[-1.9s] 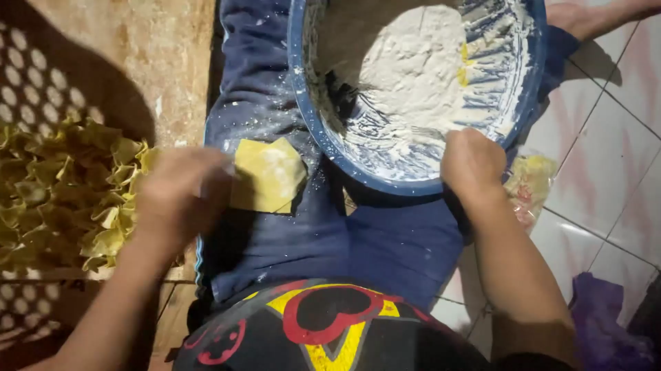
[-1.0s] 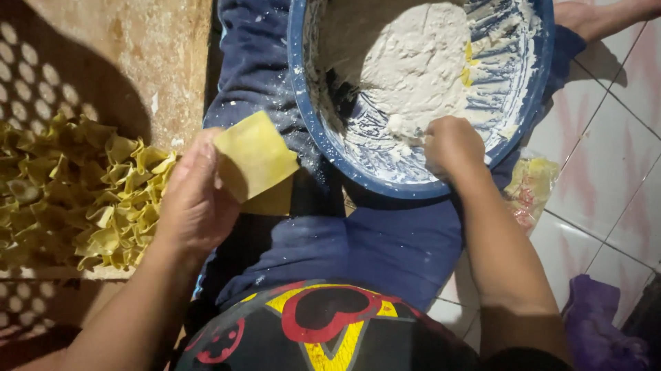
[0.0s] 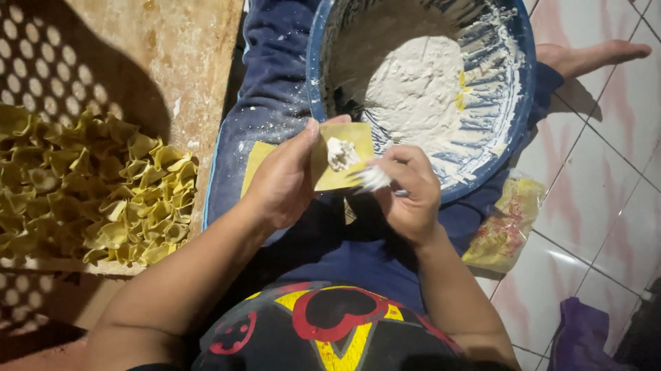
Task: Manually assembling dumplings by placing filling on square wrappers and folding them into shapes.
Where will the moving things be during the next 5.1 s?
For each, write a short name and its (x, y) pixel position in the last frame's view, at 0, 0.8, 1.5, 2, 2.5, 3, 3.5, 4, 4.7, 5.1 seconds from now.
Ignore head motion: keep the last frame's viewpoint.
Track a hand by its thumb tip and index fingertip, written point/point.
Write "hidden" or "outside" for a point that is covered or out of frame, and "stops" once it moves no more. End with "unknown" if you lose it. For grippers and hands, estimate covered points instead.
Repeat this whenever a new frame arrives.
metal fork: (382, 179) (377, 173) (387, 152) (364, 155) (381, 136) (441, 157) (432, 160) (421, 164) (367, 169) (358, 179)
yellow dumpling wrapper: (342, 156) (340, 169) (345, 172) (343, 168) (192, 140) (199, 140) stops
yellow dumpling wrapper: (263, 170) (263, 170) (263, 170) (263, 170) (263, 170) (263, 170) (282, 179) (259, 152) (332, 151) (341, 160)
left hand: (311, 122)/(347, 119) (330, 166)/(344, 150) (340, 170)/(340, 154) (338, 181)/(343, 152) (197, 149)/(184, 145) (248, 161)/(247, 156) (295, 208)/(296, 205) (236, 144)/(239, 153) (298, 128)/(318, 127) (328, 126)/(360, 153)
right hand: (366, 176)/(370, 163) (355, 165)/(353, 170) (368, 163)/(362, 160) (347, 173)/(352, 165) (375, 158)/(372, 150) (456, 168)/(453, 168) (447, 166)/(447, 166) (433, 170)/(427, 173) (376, 179)/(376, 172) (360, 163)/(360, 166)

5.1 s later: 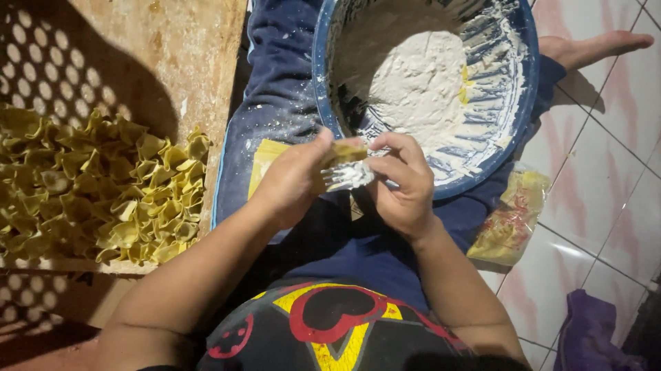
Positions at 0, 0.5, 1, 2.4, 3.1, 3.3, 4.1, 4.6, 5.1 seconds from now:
metal fork: (358, 176) (379, 173) (388, 160) (428, 140) hidden hidden hidden (407, 153) (353, 159)
yellow dumpling wrapper: (341, 158) (342, 170) (350, 168) hidden hidden hidden hidden hidden hidden
yellow dumpling wrapper: (270, 166) (270, 166) (270, 166) (270, 166) (293, 171) (289, 172) (271, 151) (258, 139) (330, 153)
left hand: (327, 123)/(360, 150) (336, 163)/(349, 149) (340, 165)/(346, 152) (190, 131)/(174, 127) (294, 203)/(295, 202) (292, 200)/(292, 200) (241, 158)/(243, 160) (226, 143)/(237, 132) (295, 134)/(322, 130)
right hand: (360, 160)/(360, 163) (361, 165)/(360, 169) (375, 166)/(376, 158) (439, 153)/(434, 146) (456, 150)/(455, 155) (454, 150)/(454, 155) (448, 157)/(449, 154) (418, 158)/(413, 153) (359, 177)/(360, 169)

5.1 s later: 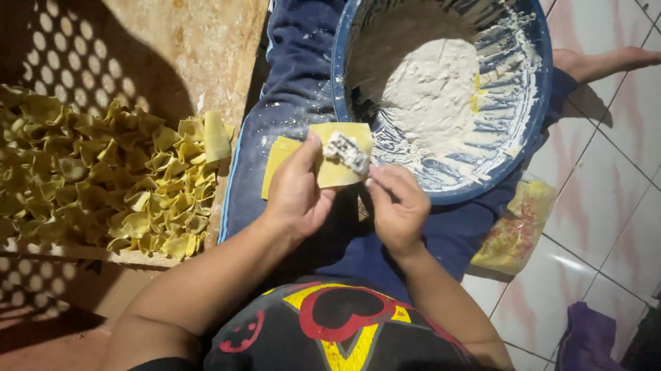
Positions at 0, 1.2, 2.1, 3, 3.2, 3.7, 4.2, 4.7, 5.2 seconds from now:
metal fork: (362, 162) (382, 174) (386, 163) (413, 129) (433, 139) (439, 154) (435, 156) (420, 150) (371, 162)
yellow dumpling wrapper: (341, 155) (346, 169) (364, 168) (159, 115) hidden hidden hidden hidden hidden
yellow dumpling wrapper: (216, 137) (216, 137) (216, 137) (216, 137) (216, 137) (216, 137) (207, 131) (243, 145) (349, 158)
left hand: (305, 135)/(331, 132) (342, 163)/(353, 151) (355, 179)/(363, 158) (167, 113)/(157, 113) (218, 138)/(192, 118) (219, 169)/(220, 162) (202, 153)/(199, 146) (196, 119)/(223, 112) (323, 135)/(345, 125)
right hand: (366, 180)/(368, 172) (361, 168)/(363, 168) (352, 186)/(368, 160) (426, 152)/(419, 147) (448, 154)/(443, 148) (458, 172)/(456, 166) (447, 155)/(442, 152) (429, 164)/(423, 155) (381, 177)/(382, 167)

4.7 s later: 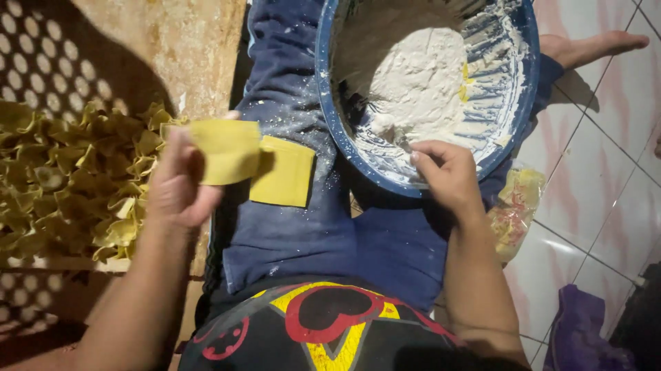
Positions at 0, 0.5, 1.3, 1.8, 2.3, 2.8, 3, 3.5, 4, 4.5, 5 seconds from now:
metal fork: (407, 145) (357, 162) (357, 153) (371, 174) (352, 167) (355, 167) (383, 162) (373, 172) (357, 164) (389, 160) (427, 133)
yellow dumpling wrapper: (224, 151) (334, 158) (337, 167) (337, 171) (342, 178) (339, 177) (348, 173) (350, 170) (266, 158) (124, 110) hidden
left hand: (174, 128)/(201, 118) (306, 136)/(328, 124) (328, 150)/(346, 152) (331, 161)/(343, 150) (336, 170)/(339, 148) (337, 174)/(339, 154) (337, 170)/(342, 157) (338, 180)/(349, 156) (272, 161)/(275, 148) (144, 121)/(131, 118) (287, 197)/(289, 189)
right hand: (416, 159)/(410, 150) (367, 176)/(367, 166) (341, 163)/(355, 135) (346, 169)/(350, 169) (349, 161)/(345, 165) (363, 168)/(351, 165) (371, 171)/(369, 153) (343, 180)/(354, 165) (346, 175)/(345, 169) (385, 170)/(382, 165) (439, 143)/(439, 140)

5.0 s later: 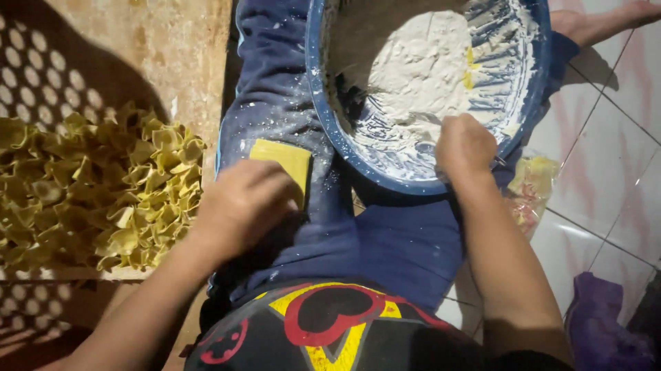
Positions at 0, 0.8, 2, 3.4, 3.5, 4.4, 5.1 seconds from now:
metal fork: (435, 125) (420, 122) (374, 145) (370, 139) (375, 134) (358, 180) (378, 176)
yellow dumpling wrapper: (279, 172) (278, 178) (338, 132) (347, 157) (361, 147) (323, 180) (325, 173)
yellow dumpling wrapper: hidden hidden hidden (317, 167) (303, 168) (279, 164) (279, 164)
left hand: (289, 197)/(290, 189) (287, 197)/(289, 194) (294, 105)/(316, 103) (309, 182)/(301, 122) (290, 186)/(288, 136) (310, 135)/(343, 147) (313, 165)/(332, 145)
right hand: (448, 135)/(448, 132) (431, 126)/(432, 125) (392, 161)/(389, 152) (358, 146)/(363, 156) (367, 137)/(369, 145) (341, 175)/(344, 161) (352, 170)/(352, 163)

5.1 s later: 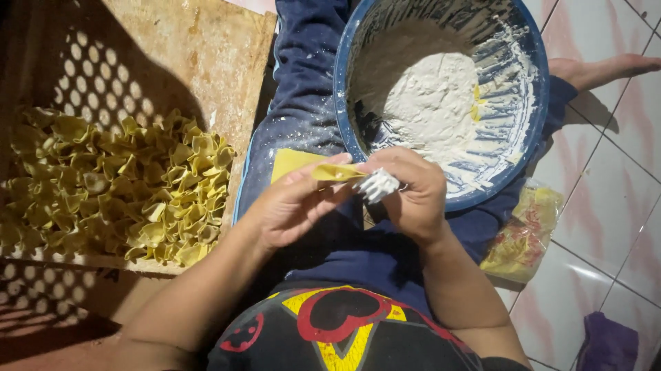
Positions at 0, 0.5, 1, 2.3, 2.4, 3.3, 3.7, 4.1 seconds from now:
metal fork: (383, 184) (364, 195) (397, 167) (407, 149) (405, 149) (426, 142) (421, 144) (416, 124)
yellow dumpling wrapper: (337, 173) (345, 177) (352, 186) (137, 112) (142, 115) hidden hidden hidden
yellow dumpling wrapper: (294, 165) (294, 165) (294, 165) (294, 165) (294, 165) (303, 172) (289, 159) (317, 150)
left hand: (322, 173)/(340, 157) (347, 184)/(351, 168) (339, 188)/(343, 170) (154, 121)/(144, 112) (159, 137)/(158, 131) (296, 188)/(297, 187) (262, 155)/(273, 149) (300, 140)/(307, 135)
right hand: (359, 177)/(359, 172) (347, 185)/(348, 175) (370, 178)/(368, 177) (388, 169)/(388, 156) (393, 168)/(392, 156) (443, 158)/(449, 156) (428, 149)/(423, 152) (425, 133)/(419, 134)

